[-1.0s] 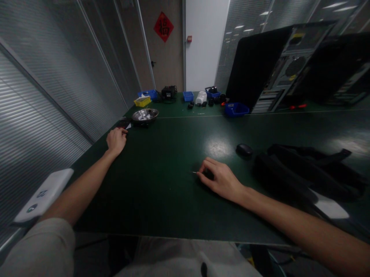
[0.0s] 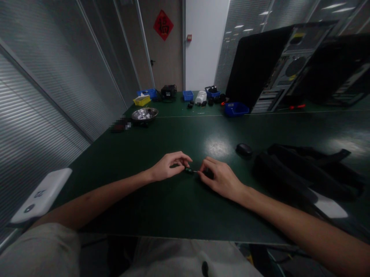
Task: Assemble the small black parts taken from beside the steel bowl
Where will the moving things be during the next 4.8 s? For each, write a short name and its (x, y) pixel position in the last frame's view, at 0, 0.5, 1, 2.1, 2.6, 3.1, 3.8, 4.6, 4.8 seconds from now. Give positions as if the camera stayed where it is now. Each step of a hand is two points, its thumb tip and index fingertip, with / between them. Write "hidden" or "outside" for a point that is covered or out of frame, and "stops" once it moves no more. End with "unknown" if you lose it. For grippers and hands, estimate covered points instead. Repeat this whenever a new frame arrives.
left hand: (187, 168)/(192, 162) (186, 168)/(193, 164) (190, 174)/(192, 171) (190, 175)/(193, 170) (190, 174)/(195, 167) (188, 164)/(192, 165) (187, 168)/(196, 168) stops

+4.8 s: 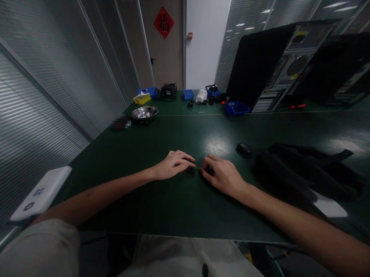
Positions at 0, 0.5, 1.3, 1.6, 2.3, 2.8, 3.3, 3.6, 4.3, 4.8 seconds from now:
small black plastic part: (191, 169) (190, 167) (188, 166) (186, 166) (130, 132) hidden hidden hidden hidden hidden
small black plastic part: hidden hidden hidden hidden hidden hidden hidden (126, 131) (184, 163) (186, 167)
left hand: (189, 165)/(197, 168) (190, 167)/(194, 167) (187, 161)/(192, 161) (189, 170)/(194, 167) (136, 132)/(136, 130) (129, 131)/(131, 131) (128, 132)/(129, 131) (129, 132)/(128, 131) (187, 167)/(189, 161) (190, 173)/(193, 168)

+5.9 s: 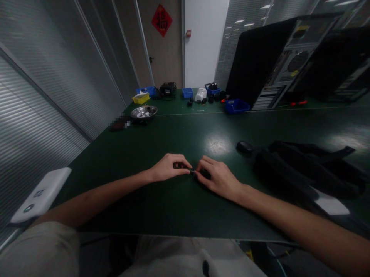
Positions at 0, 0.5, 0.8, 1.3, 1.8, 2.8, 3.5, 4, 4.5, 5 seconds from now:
small black plastic part: (186, 168) (186, 167) (187, 168) (188, 168) (184, 167) (182, 169) (181, 168) (153, 137) (123, 131) hidden
left hand: (190, 173)/(192, 169) (190, 174)/(191, 170) (190, 175)/(194, 167) (190, 173)/(196, 165) (185, 170)/(191, 168) (183, 174)/(189, 171) (182, 172)/(188, 170) (154, 139)/(156, 134) (126, 132)/(127, 130) (125, 132)/(125, 131)
right hand: (197, 173)/(198, 173) (195, 173)/(196, 174) (197, 170)/(197, 171) (201, 169)/(202, 168) (203, 169)/(204, 168) (200, 169)/(201, 169) stops

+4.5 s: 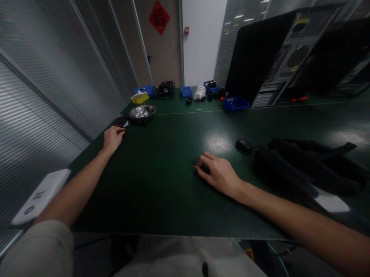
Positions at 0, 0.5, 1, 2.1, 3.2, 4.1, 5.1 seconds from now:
small black plastic part: hidden hidden (122, 132) (185, 166) (185, 168) (186, 168) (184, 163)
left hand: (124, 132)/(126, 130) (124, 132)/(124, 131) (124, 132)/(124, 131) (187, 171)/(191, 165) (189, 173)/(192, 169) (187, 165)/(189, 162) (183, 165)/(190, 162)

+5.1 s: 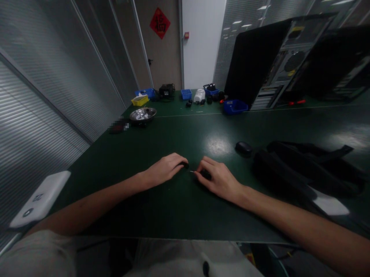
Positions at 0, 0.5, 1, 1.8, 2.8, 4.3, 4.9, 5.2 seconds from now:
small black plastic part: (184, 165) (131, 135) (125, 135) (126, 133) hidden hidden hidden hidden
small black plastic part: hidden hidden hidden hidden hidden (127, 132) (153, 141) (186, 167)
left hand: (183, 167)/(190, 164) (134, 135)/(137, 132) (126, 134)/(129, 132) (125, 134)/(127, 132) (130, 134)/(130, 132) (130, 134)/(130, 132) (156, 144)/(158, 141) (188, 172)/(194, 166)

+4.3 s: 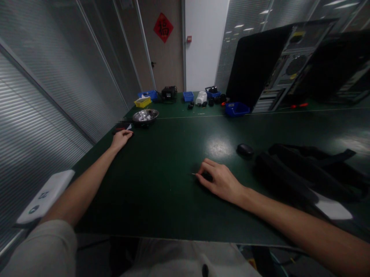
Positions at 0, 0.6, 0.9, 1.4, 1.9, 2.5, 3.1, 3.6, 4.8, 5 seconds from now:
small black plastic part: (129, 133) (155, 142) (187, 168) (186, 171) (186, 170) (187, 172) (187, 174) (185, 169) (121, 136) (120, 136)
left hand: (132, 135)/(132, 133) (158, 145)/(160, 142) (190, 173)/(196, 168) (188, 176)/(191, 172) (189, 176)/(191, 172) (189, 176)/(193, 172) (188, 173)/(193, 168) (186, 171)/(191, 168) (124, 135)/(125, 134) (123, 135)/(123, 135)

